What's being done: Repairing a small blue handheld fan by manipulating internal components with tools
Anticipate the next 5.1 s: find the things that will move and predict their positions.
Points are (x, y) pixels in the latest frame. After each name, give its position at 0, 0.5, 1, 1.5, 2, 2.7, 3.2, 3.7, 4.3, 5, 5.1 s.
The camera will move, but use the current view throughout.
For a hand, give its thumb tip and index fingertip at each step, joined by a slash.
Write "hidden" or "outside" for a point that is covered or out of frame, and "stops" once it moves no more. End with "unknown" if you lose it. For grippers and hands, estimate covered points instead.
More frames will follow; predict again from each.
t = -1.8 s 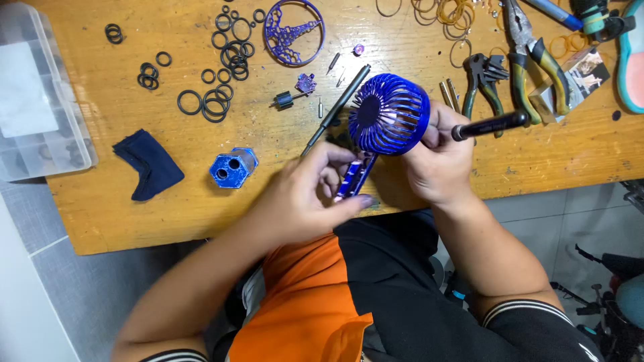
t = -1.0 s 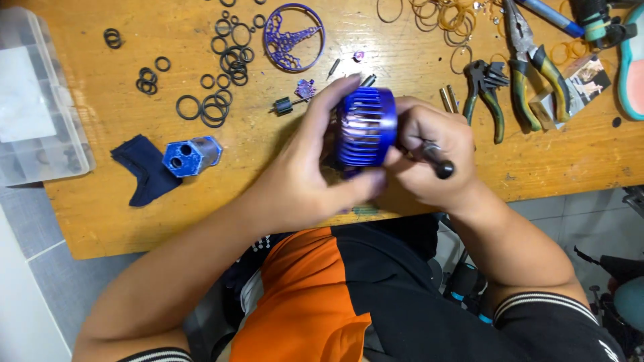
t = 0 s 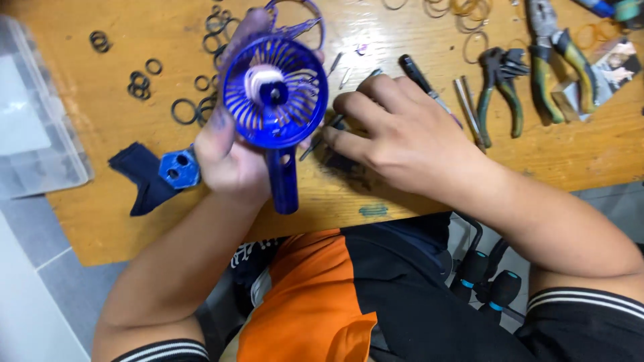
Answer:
blue handheld fan housing: (275, 103) (278, 101) (311, 101) (321, 110) (318, 115) (325, 126) (321, 116) (323, 119) (319, 124) (333, 125) (335, 131)
dark gray precision screwdriver: (337, 121) (414, 45) (476, 109) (401, 130) (394, 149) (388, 151) (429, 145) (421, 145) (415, 154) (439, 140) (435, 142)
left hand: (223, 108)/(259, 19) (220, 88)/(278, 20) (282, 82)/(308, 36) (287, 90)/(325, 59) (282, 94)/(324, 64) (317, 106)/(334, 77) (292, 123)/(342, 68) (292, 128)/(346, 71) (293, 136)/(346, 81) (308, 121)/(365, 69) (313, 114)/(369, 78)
right hand: (351, 136)/(326, 125) (419, 50)/(426, 33) (405, 110)/(391, 105) (366, 141)/(360, 126) (356, 158)/(351, 140) (351, 151)/(344, 141) (396, 141)/(397, 132) (384, 145)/(385, 133) (373, 147)/(373, 135) (396, 141)/(393, 125) (391, 147)/(387, 128)

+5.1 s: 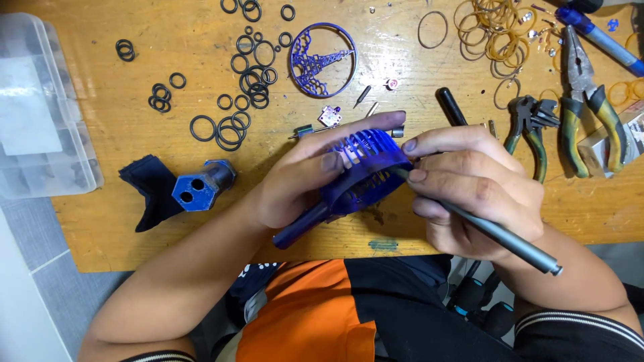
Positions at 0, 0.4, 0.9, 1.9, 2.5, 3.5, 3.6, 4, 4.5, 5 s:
blue handheld fan housing: (359, 174) (358, 178) (355, 177) (357, 164) (362, 165) (327, 133) (322, 132) (323, 143) (301, 132) (318, 141)
dark gray precision screwdriver: (475, 220) (475, 217) (454, 224) (407, 251) (401, 261) (542, 130) (515, 117) (593, 34) (446, 97) (501, 76)
left hand: (341, 162)/(398, 120) (342, 156)/(400, 130) (348, 156)/(396, 134) (312, 155)/(357, 109) (321, 149)/(356, 110) (278, 119)/(308, 80) (278, 126)/(304, 81) (271, 115)/(313, 87) (240, 103)/(292, 67) (266, 114)/(313, 83)
right hand: (418, 202)/(415, 181) (422, 204)/(418, 179) (401, 200)/(403, 192) (370, 237)/(361, 210) (365, 239)/(367, 217) (503, 161)/(569, 95) (504, 143)/(568, 71) (599, 47)/(583, 5) (454, 101)/(439, 94) (496, 78)/(498, 66)

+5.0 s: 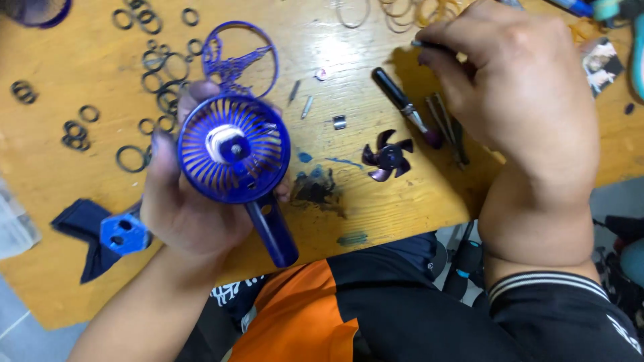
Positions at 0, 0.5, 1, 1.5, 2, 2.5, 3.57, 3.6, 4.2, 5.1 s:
blue handheld fan housing: (238, 158) (279, 182) (294, 196) (282, 185) (281, 187) (264, 181) (238, 165) (241, 164) (308, 248) (302, 237)
dark gray precision screwdriver: (433, 46) (494, 58) (498, 76) (486, 79) (504, 89) (484, 73) hidden hidden (346, 123) (347, 125)
bunch of dark screwdriver bits: (487, 75) (487, 75) (487, 75) (491, 78) (516, 63) (465, 69) (297, 79) (310, 78) (371, 50) hidden
left hand: (162, 144)/(221, 96) (226, 157)/(271, 127) (247, 177)/(291, 137) (232, 157)/(275, 120) (230, 159)/(273, 118) (199, 149)/(255, 110) (169, 121)/(248, 90) (177, 122)/(253, 91) (311, 224)/(361, 209) (298, 213)/(348, 191)
right hand: (428, 50)/(427, 37) (507, 63)/(500, 53) (505, 87)/(489, 37) (486, 90)/(488, 64) (508, 72)/(519, 64) (470, 80)/(467, 45) (318, 93)/(322, 81) (321, 95)/(327, 78) (342, 113)/(328, 99) (377, 49)/(360, 52)

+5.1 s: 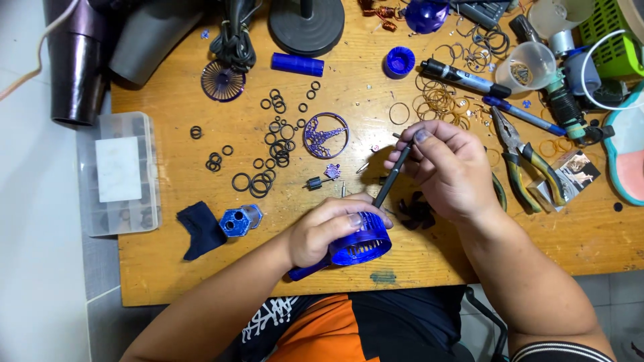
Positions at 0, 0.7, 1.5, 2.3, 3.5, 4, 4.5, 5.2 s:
blue handheld fan housing: (355, 242) (348, 236) (348, 240) (355, 236) (358, 233) (359, 235) (346, 245) (329, 276)
dark gray precision screwdriver: (394, 173) (383, 164) (384, 171) (391, 171) (387, 173) (387, 174) (393, 220) (361, 221)
left hand: (359, 219)/(390, 218) (348, 214)/(381, 213) (348, 220)/(383, 218) (351, 227)/(382, 218) (359, 227)/(381, 214) (363, 232)/(382, 216) (352, 226)/(378, 211) (365, 239)/(372, 247)
right hand: (416, 134)/(406, 135) (397, 150)/(394, 127) (402, 152)/(405, 114) (421, 139)/(409, 133) (416, 140)/(411, 142) (417, 143)/(406, 140) (396, 176)/(391, 178) (369, 209)/(363, 203)

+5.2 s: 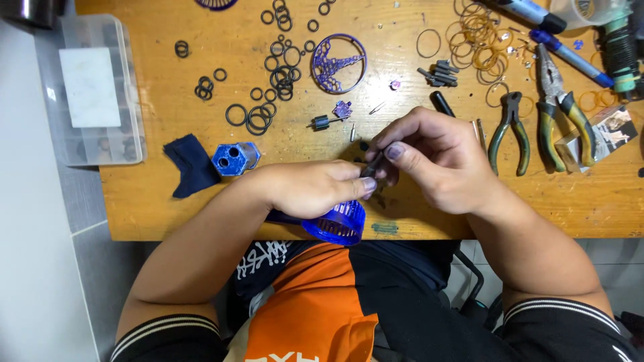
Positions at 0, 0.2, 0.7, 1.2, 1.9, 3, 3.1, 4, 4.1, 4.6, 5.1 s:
blue handheld fan housing: (332, 222) (331, 223) (332, 217) (333, 217) (335, 220) (342, 215) (355, 203) (359, 188) (361, 186) (353, 173) (253, 181)
dark gray precision screwdriver: (373, 166) (372, 168) (368, 160) (368, 161) (371, 161) (369, 155) (361, 150) (355, 157) (356, 157) (346, 148) (342, 151)
single small screwdriver bit: hidden hidden hidden hidden hidden hidden hidden (406, 193) (399, 195) (383, 174) (382, 182)
left hand: (375, 186)/(380, 195) (372, 186)/(378, 187) (369, 178)/(372, 185) (372, 175)/(365, 194) (372, 179)/(369, 197) (373, 173)/(374, 191) (373, 161)/(371, 182) (350, 168)/(360, 150) (348, 166)/(359, 149) (336, 158)/(344, 132) (328, 156)/(334, 147)
right hand: (387, 151)/(380, 145) (404, 134)/(399, 130) (386, 141)/(378, 138) (383, 142)/(378, 136) (390, 134)/(380, 131) (423, 111)/(415, 109) (447, 114)/(457, 90) (412, 215)/(419, 198) (406, 215)/(411, 197) (396, 187)/(386, 175) (383, 192)/(386, 183)

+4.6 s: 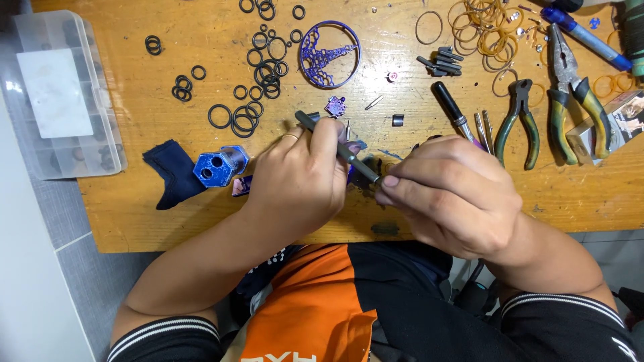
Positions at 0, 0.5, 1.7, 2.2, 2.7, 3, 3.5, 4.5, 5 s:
blue handheld fan housing: (348, 176) (239, 190) (349, 175) (356, 187) (355, 185) (246, 201) stops
single small screwdriver bit: (381, 184) (380, 191) (409, 170) (390, 177) (370, 184) (370, 185) (371, 186) (375, 189) (376, 188)
left hand: (330, 160)/(337, 131) (320, 159)/(326, 150) (323, 161)/(327, 142) (337, 171)/(336, 149) (333, 170)/(331, 146) (335, 169)/(332, 149) stops
right hand: (396, 200)/(384, 185) (381, 202)/(385, 192) (414, 172)/(412, 157) (393, 198)/(393, 187) (376, 195)/(376, 181) (379, 195)/(373, 179) (370, 193)/(375, 180) (380, 199)/(382, 188) (375, 198)/(382, 189)

